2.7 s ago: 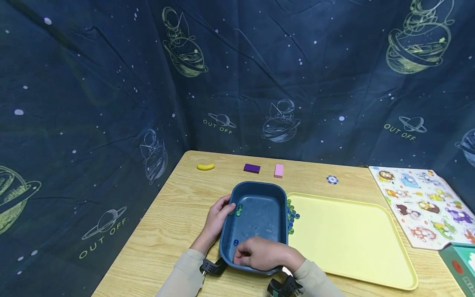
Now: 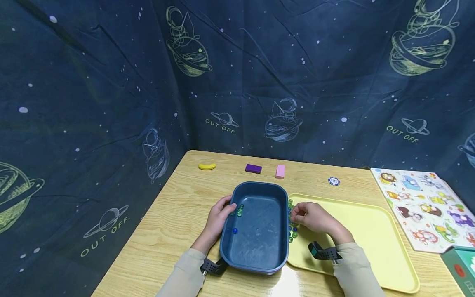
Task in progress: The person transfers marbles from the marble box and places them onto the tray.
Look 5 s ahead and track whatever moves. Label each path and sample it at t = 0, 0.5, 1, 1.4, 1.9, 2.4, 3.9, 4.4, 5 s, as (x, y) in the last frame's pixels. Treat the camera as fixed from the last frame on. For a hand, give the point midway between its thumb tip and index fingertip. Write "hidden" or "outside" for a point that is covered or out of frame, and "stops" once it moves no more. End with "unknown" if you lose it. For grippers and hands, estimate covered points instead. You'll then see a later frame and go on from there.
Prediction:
dark blue glass marble: (235, 230) (235, 230) (235, 230) (235, 230) (235, 230) hidden (299, 197) (308, 206) (299, 218)
right hand: (285, 217) (282, 210) (268, 203) (241, 222) (226, 245) (229, 260) (287, 198) (299, 205) (294, 209)

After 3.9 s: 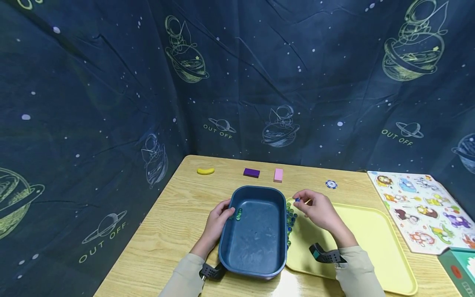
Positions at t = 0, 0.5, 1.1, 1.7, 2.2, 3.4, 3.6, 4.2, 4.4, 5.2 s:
dark blue glass marble: (298, 200) (307, 209) (298, 221) hidden hidden hidden hidden hidden hidden hidden
green glass marble: (238, 219) (238, 219) (238, 219) (238, 219) (238, 219) (238, 219) hidden hidden hidden (251, 235)
right hand: (286, 201) (297, 208) (292, 212) (272, 202) (247, 217) (224, 252) (223, 257) (229, 263) (230, 263) (241, 235)

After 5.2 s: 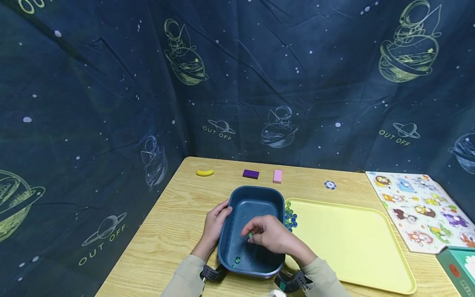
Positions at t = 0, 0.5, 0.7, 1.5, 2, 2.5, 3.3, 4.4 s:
right hand: (240, 236) (263, 210) (279, 202) (298, 213) (297, 217) (295, 206) (236, 231) (225, 260)

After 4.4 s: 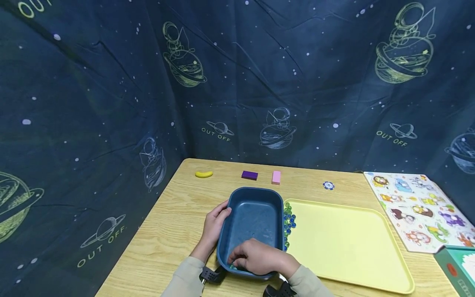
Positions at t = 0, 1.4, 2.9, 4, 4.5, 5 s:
green glass marble: hidden hidden (297, 216) hidden (304, 224) hidden
right hand: (224, 261) (238, 240) (288, 212) (262, 210) (227, 237) (223, 249)

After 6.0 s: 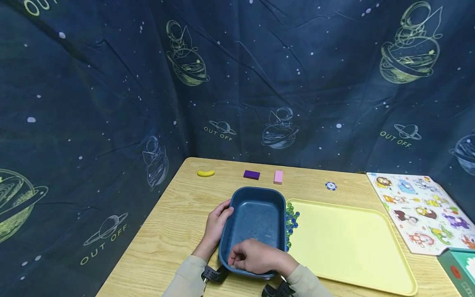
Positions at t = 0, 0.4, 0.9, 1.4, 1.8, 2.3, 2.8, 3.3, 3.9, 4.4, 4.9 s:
right hand: (226, 264) (226, 261) (242, 233) (255, 218) (269, 208) (297, 204) (299, 213) (300, 213) (300, 207) (285, 199) (261, 207)

